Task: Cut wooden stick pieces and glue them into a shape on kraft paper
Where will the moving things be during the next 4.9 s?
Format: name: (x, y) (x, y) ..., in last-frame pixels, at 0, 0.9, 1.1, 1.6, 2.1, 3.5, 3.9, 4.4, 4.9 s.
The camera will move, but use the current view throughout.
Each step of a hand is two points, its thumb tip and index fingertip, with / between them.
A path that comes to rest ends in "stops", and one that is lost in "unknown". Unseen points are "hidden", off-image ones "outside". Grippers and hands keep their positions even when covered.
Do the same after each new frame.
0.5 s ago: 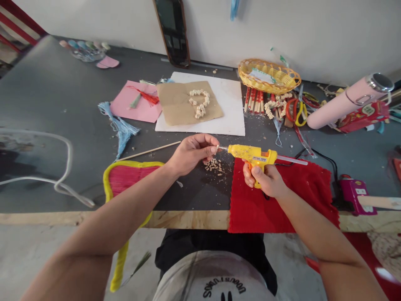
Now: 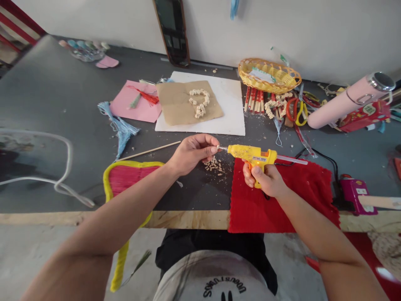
yellow hot glue gun: (253, 156) (267, 141) (263, 134) (262, 123) (258, 131) stops
small cluster of glued wooden pieces: (217, 147) (216, 145) (213, 139) (207, 136) (210, 137) (222, 150) stops
left hand: (221, 151)/(217, 146) (218, 147)/(216, 144) (215, 145)/(213, 142) (208, 139)/(207, 135) (210, 141)/(211, 138) (219, 150)/(221, 150) stops
right hand: (252, 167)/(249, 177) (276, 142)/(258, 145) (261, 133)/(255, 140) (252, 127)/(258, 138) (261, 134)/(266, 137) (225, 151)/(225, 153) stops

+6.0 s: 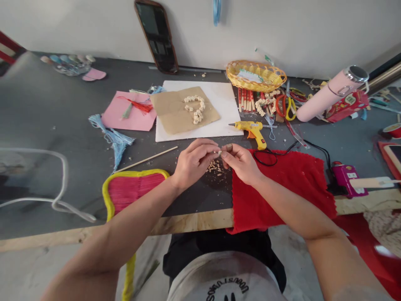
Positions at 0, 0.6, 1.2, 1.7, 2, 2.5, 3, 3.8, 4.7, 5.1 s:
yellow hot glue gun: (251, 130) (251, 130) (251, 130) (251, 130) (251, 130) (253, 129) (268, 110) (242, 136) (238, 139) (238, 140)
small cluster of glued wooden pieces: (219, 152) (219, 152) (219, 152) (215, 148) (215, 147) (210, 142) (208, 141) (204, 137) stops
left hand: (217, 153)/(219, 151) (216, 152)/(219, 152) (216, 153)/(219, 152) (212, 149)/(214, 148) (211, 149)/(213, 146) (207, 145)/(208, 143) (205, 144)/(205, 142) (201, 140)/(202, 138) stops
right hand: (220, 153)/(221, 154) (220, 153)/(221, 155) (221, 153)/(221, 155) (234, 145)/(232, 140) (260, 128)/(258, 124) (255, 139)/(261, 137) (262, 128)/(265, 124) (250, 144)/(238, 151) (242, 149)/(238, 157) (242, 150)/(238, 158)

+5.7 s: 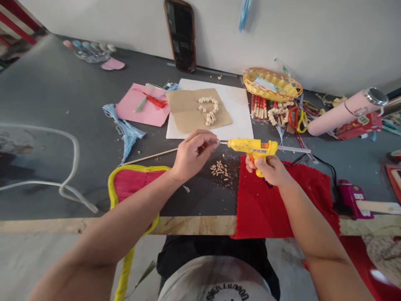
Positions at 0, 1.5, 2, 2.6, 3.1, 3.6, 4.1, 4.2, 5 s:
yellow hot glue gun: (254, 149) (259, 131) stops
small cluster of glued wooden pieces: (218, 142) (219, 143) (220, 143) (222, 147) (231, 156) (232, 156) (233, 158) stops
tiny cut wooden stick piece: hidden hidden hidden (227, 166) (234, 157) (233, 157) hidden hidden hidden
left hand: (215, 144)/(217, 142) (216, 144)/(217, 143) (216, 145)/(217, 144) (219, 149)/(220, 147) (228, 158)/(230, 156) (229, 160)/(232, 157) stops
right hand: (256, 159)/(252, 170) (267, 137)/(263, 135) (229, 173)/(227, 174) (229, 167)/(229, 169) (236, 159)/(235, 161) (235, 160)/(235, 161) (236, 161)/(236, 157) (236, 161)/(235, 157) (235, 161)/(231, 160)

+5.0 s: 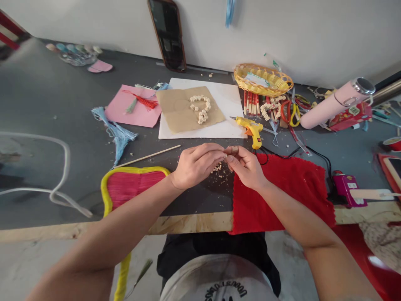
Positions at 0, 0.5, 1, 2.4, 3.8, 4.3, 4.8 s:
left hand: (220, 158)/(225, 156) (223, 154)/(222, 156) (227, 160)/(224, 164) (227, 160)/(224, 161) (227, 164)/(224, 167) stops

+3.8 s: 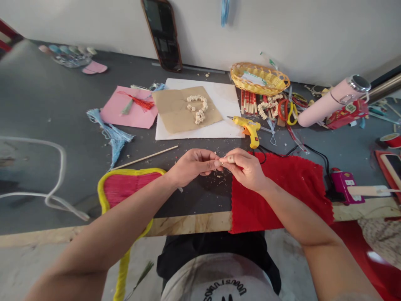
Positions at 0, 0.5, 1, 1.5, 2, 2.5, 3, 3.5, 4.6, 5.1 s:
left hand: (224, 164)/(221, 167) (224, 163)/(222, 166) (224, 163)/(221, 166) (224, 164)/(221, 166) (223, 164)/(222, 165) (224, 164)/(221, 166) (225, 164)/(222, 166) (225, 164)/(223, 170) (222, 159)/(220, 163) (218, 154)/(217, 158)
right hand: (225, 163)/(219, 164) (224, 165)/(222, 164) (227, 163)/(222, 164) (227, 165)/(223, 165) (227, 165)/(223, 166) (227, 164)/(223, 164) (227, 163)/(223, 164) (227, 164)/(223, 165) (249, 143)/(246, 138) (251, 139)/(256, 133)

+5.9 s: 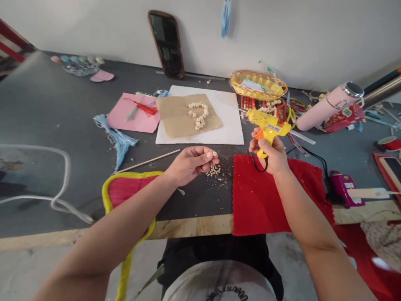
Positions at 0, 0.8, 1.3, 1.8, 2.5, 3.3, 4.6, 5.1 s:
yellow hot glue gun: (268, 126) (243, 148) (242, 149) (242, 149) (242, 149) (253, 134) (246, 138) (246, 138)
small cluster of glued wooden pieces: (214, 154) (203, 143) (203, 144) (203, 145) (204, 144) (205, 143) (208, 146) (220, 160)
left hand: (214, 155)/(213, 158) (205, 144)/(204, 149) (206, 145)/(205, 151) (206, 146)/(205, 151) (206, 146)/(204, 150) (205, 144)/(205, 148) (210, 147)/(208, 151) (222, 161)/(220, 165)
right hand: (258, 139)/(254, 133) (246, 160)/(237, 162) (245, 160)/(238, 164) (243, 160)/(239, 164) (242, 160)/(239, 163) (259, 138)/(244, 142) (220, 169)/(219, 171) (229, 160)/(226, 162)

